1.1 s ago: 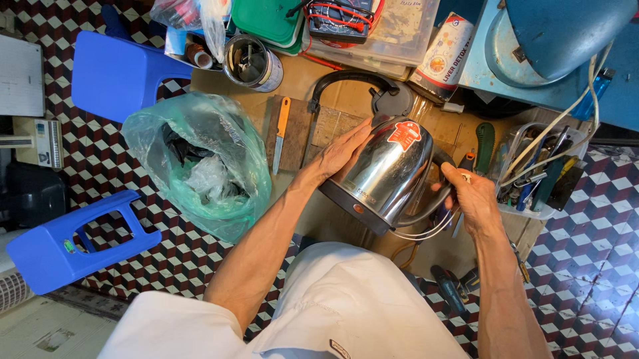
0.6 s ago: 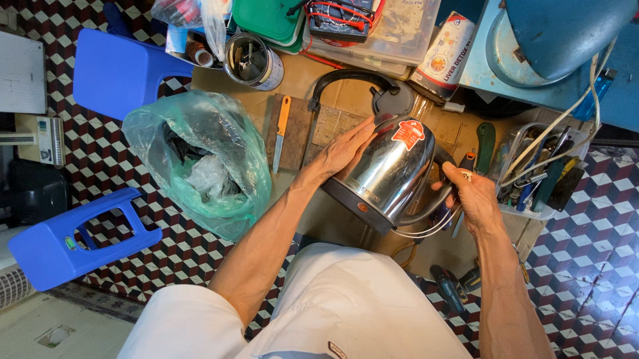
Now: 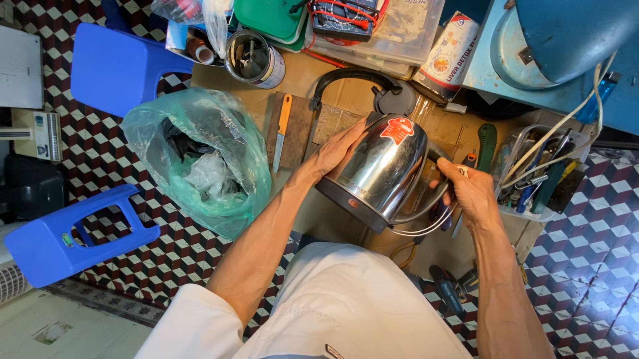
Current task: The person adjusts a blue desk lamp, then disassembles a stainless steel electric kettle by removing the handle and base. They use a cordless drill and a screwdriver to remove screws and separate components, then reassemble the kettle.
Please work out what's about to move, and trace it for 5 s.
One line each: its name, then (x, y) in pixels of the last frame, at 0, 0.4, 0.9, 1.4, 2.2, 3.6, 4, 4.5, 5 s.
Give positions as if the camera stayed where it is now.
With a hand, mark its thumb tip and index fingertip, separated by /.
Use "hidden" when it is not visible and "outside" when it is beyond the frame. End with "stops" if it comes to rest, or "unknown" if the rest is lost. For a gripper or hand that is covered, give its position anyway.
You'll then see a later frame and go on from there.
stainless steel electric kettle: (377, 170) (375, 171) (376, 171) (379, 173) (377, 175) (372, 185) (374, 197) (388, 187) (404, 167)
right hand: (443, 161)/(437, 174) (441, 160)/(436, 173) (439, 162)/(434, 178) (440, 166)/(435, 179) (437, 165)/(434, 181) (439, 168)/(442, 188) (432, 184)/(438, 200) (438, 193)/(439, 203) (429, 188)/(423, 201)

